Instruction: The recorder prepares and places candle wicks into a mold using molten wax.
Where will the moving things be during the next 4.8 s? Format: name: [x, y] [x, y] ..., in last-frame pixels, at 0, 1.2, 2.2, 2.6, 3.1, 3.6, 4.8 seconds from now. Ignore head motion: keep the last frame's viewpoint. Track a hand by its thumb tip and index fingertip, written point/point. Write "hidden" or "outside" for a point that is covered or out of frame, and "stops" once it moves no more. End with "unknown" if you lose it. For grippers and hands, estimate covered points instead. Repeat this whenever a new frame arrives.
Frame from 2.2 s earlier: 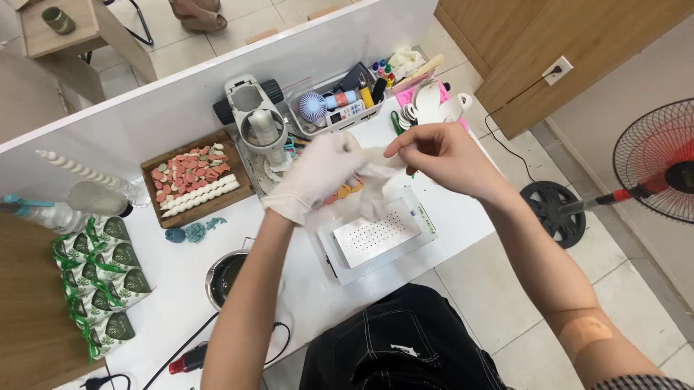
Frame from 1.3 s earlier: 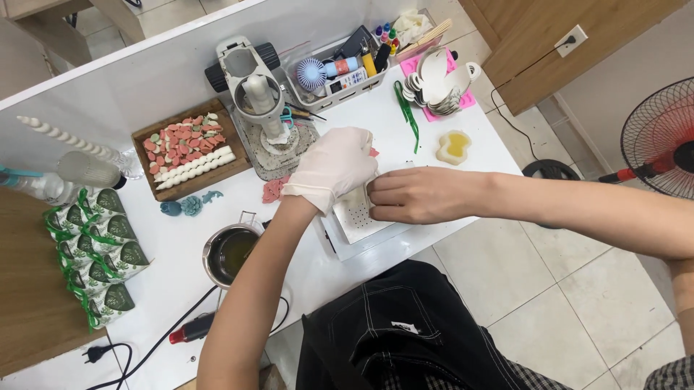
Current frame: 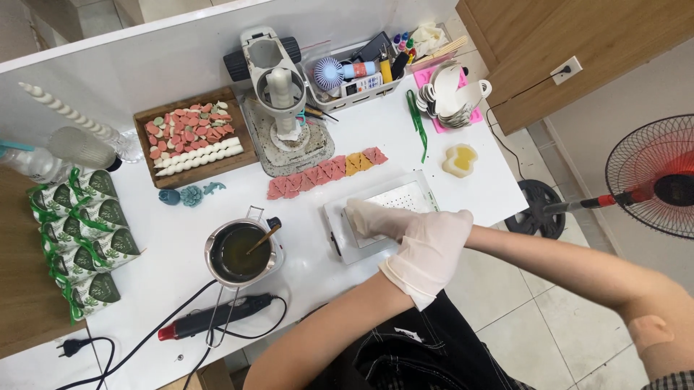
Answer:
left hand: [453, 232]/[454, 223] [422, 241]/[420, 239] [422, 248]/[418, 251] [422, 251]/[417, 253] [355, 204]/[363, 199] [354, 206]/[354, 200] [453, 204]/[441, 200]
right hand: [420, 232]/[413, 232] [434, 186]/[411, 182] [443, 187]/[407, 174] [413, 195]/[407, 173] [413, 209]/[393, 188] [456, 174]/[411, 149] [518, 144]/[496, 110]

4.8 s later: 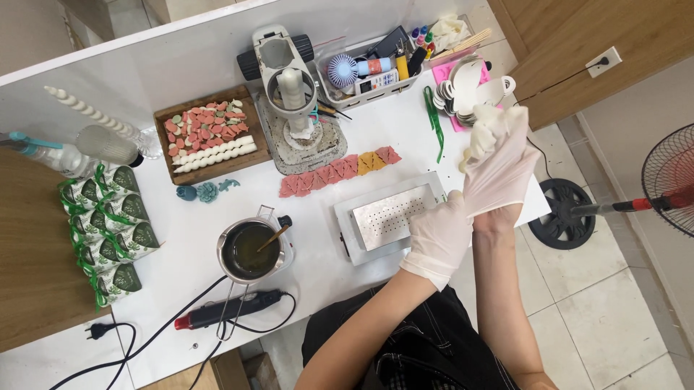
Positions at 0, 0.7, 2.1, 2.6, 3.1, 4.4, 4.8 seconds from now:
left hand: [466, 215]/[453, 210] [450, 223]/[443, 215] [439, 285]/[438, 283] [405, 289]/[405, 295] [458, 357]/[481, 351] [408, 347]/[405, 349] [313, 337]/[313, 333]
right hand: [537, 156]/[514, 119] [492, 135]/[461, 106] [522, 136]/[480, 91] [528, 261]/[552, 286] [376, 362]/outside [366, 266]/[331, 256] [307, 249]/[319, 224]

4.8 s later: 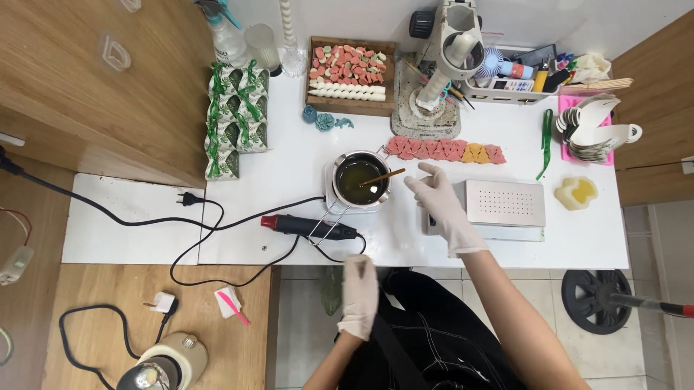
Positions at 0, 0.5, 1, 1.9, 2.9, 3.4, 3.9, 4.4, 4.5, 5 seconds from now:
wooden stirring stick: [383, 177] [374, 175] [381, 180] [342, 190] stops
small metal wick tab: hidden hidden hidden hidden [411, 258] [307, 341] outside outside outside outside
left hand: [374, 264]/[372, 262] [331, 254]/[335, 257] [333, 243]/[347, 240] [254, 256]/[244, 260] [397, 269]/[387, 256] [330, 333]/[322, 320] outside outside outside outside
right hand: [408, 180]/[419, 165] [382, 168]/[372, 171] [392, 170]/[382, 172] [432, 198]/[427, 180] [417, 276]/[409, 245] [339, 329]/[324, 316] outside outside outside outside

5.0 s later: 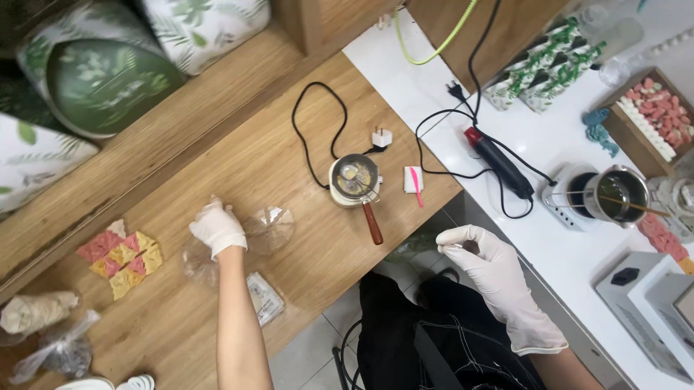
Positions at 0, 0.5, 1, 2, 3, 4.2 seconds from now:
clear plastic mold: [217, 202] [489, 210] outside outside outside outside
small metal wick tab: [445, 247] [623, 311] outside outside hidden outside
left hand: [229, 207]/[225, 208] [482, 231]/[487, 219] [669, 327]/[678, 326] outside outside outside
right hand: [451, 249]/[446, 242] [579, 275]/[573, 265] outside outside outside outside

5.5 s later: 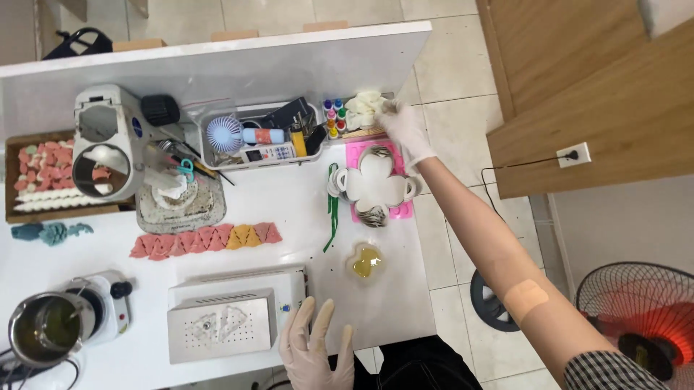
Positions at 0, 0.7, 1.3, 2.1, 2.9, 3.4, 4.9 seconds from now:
bunch of crumpled latex gloves: [367, 108] [425, 86] [301, 164] [285, 116] [288, 108] stops
left hand: [344, 328]/[325, 303] [348, 248]/[327, 208] [306, 163]/[302, 156] [323, 146]/[323, 120] [334, 155]/[332, 131] [332, 161]/[330, 136] [415, 167]/[436, 159]
right hand: [377, 117]/[387, 105] [433, 94]/[420, 84] [413, 182]/[399, 163] [405, 126]/[399, 128] [395, 113]/[390, 109] [394, 103]/[394, 97] [467, 181]/[450, 181]

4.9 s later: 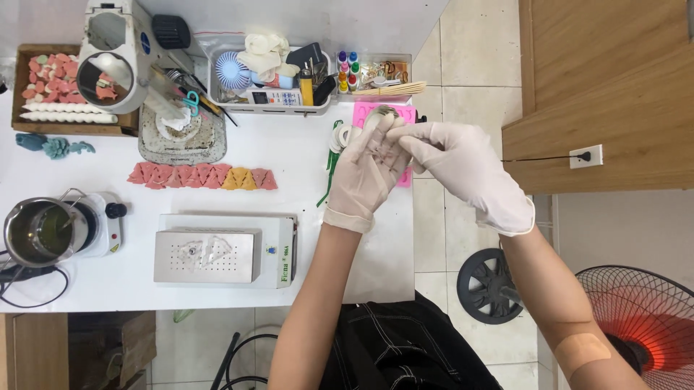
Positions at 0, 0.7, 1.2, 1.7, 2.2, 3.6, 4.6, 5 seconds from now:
small bunch of candle wicks: [382, 155] [370, 206] [375, 218] [328, 180] [306, 138] [326, 129] [327, 132] [333, 135]
left hand: [366, 126]/[387, 119] [351, 179]/[383, 145] [361, 197]/[392, 159] [305, 152]/[339, 136] [285, 115]/[313, 99] [306, 108]/[329, 95] [309, 109]/[331, 98] [320, 113]/[344, 104]
right hand: [403, 142]/[390, 141] [402, 230]/[399, 213] [428, 209]/[428, 200] [416, 116]/[415, 109] [382, 58]/[383, 52] [389, 33]/[387, 36] [392, 44]/[385, 29] [367, 79]/[364, 64]

